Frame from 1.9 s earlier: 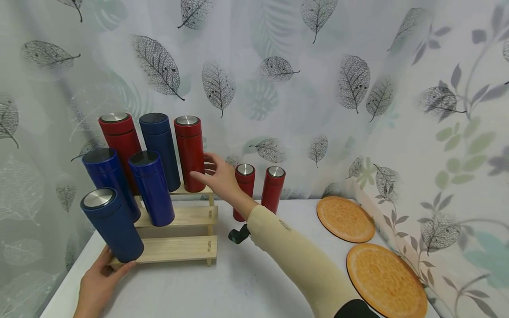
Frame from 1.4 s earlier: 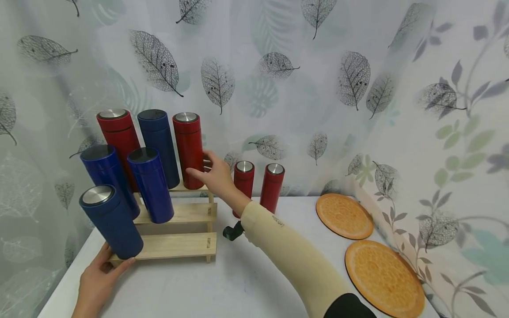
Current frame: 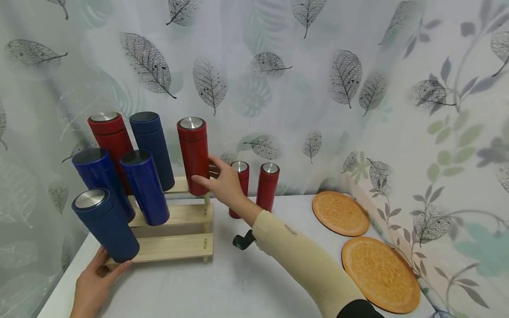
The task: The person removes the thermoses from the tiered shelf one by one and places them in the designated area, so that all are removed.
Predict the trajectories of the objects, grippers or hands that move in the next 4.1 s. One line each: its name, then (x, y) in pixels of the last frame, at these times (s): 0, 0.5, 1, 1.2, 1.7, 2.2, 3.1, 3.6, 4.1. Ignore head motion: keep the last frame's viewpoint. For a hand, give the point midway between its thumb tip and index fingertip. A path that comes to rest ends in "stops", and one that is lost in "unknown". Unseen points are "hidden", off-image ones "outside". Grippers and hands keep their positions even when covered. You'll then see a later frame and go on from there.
red thermos with silver lid: (195, 156) (202, 158) (206, 157) (207, 157) (215, 158) (231, 166) (265, 176) (281, 176) (291, 177)
right hand: (199, 165) (205, 167) (210, 167) (211, 167) (219, 168) (233, 176) (266, 184) (281, 185) (291, 185)

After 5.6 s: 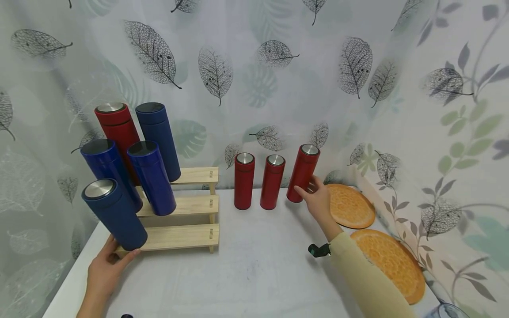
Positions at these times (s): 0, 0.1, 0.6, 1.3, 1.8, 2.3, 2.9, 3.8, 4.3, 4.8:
right hand: (303, 179) (303, 180) (302, 183) (301, 186) (300, 187) (301, 188) (308, 192) (296, 194) (280, 194) (262, 192)

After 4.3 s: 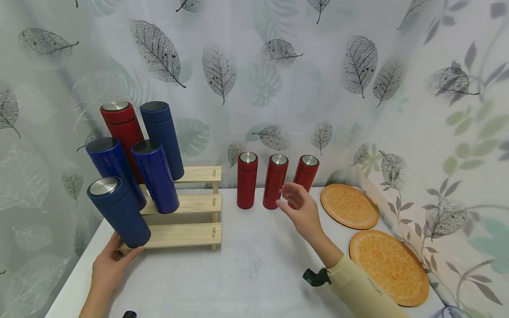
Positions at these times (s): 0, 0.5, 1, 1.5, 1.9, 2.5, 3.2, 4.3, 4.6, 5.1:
right hand: (282, 193) (265, 191) (247, 188) (236, 188) (223, 186) (207, 185) (190, 183) (168, 182) (164, 181) (161, 180)

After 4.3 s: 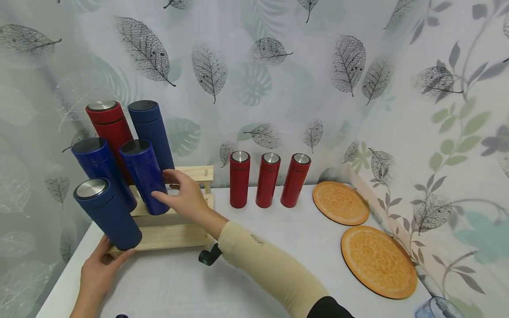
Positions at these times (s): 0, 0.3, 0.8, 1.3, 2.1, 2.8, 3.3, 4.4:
glossy blue thermos with black lid: (146, 177) (145, 177) (145, 177) (145, 177) (160, 176) (175, 176) (187, 176) (215, 175)
right hand: (158, 183) (154, 182) (151, 181) (152, 180) (167, 179) (181, 179) (192, 179) (218, 179)

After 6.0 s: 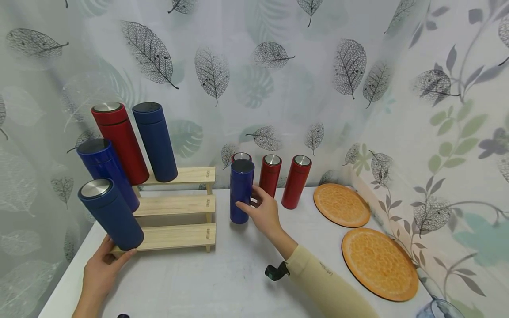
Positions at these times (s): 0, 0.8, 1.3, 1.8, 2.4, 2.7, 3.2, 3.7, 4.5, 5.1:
glossy blue thermos with black lid: (242, 192) (241, 199) stops
right hand: (244, 193) (245, 199) (246, 200) (245, 202) (245, 203) (245, 204) (244, 203) (244, 203) (246, 205) (251, 210)

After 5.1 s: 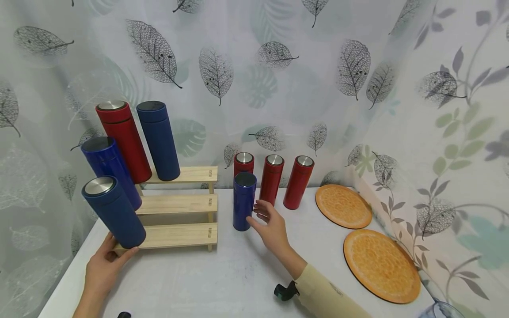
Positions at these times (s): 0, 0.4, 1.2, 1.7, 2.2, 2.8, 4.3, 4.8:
right hand: (254, 210) (251, 211) (236, 213) (220, 209) (206, 207) (190, 205) (155, 205) (148, 204)

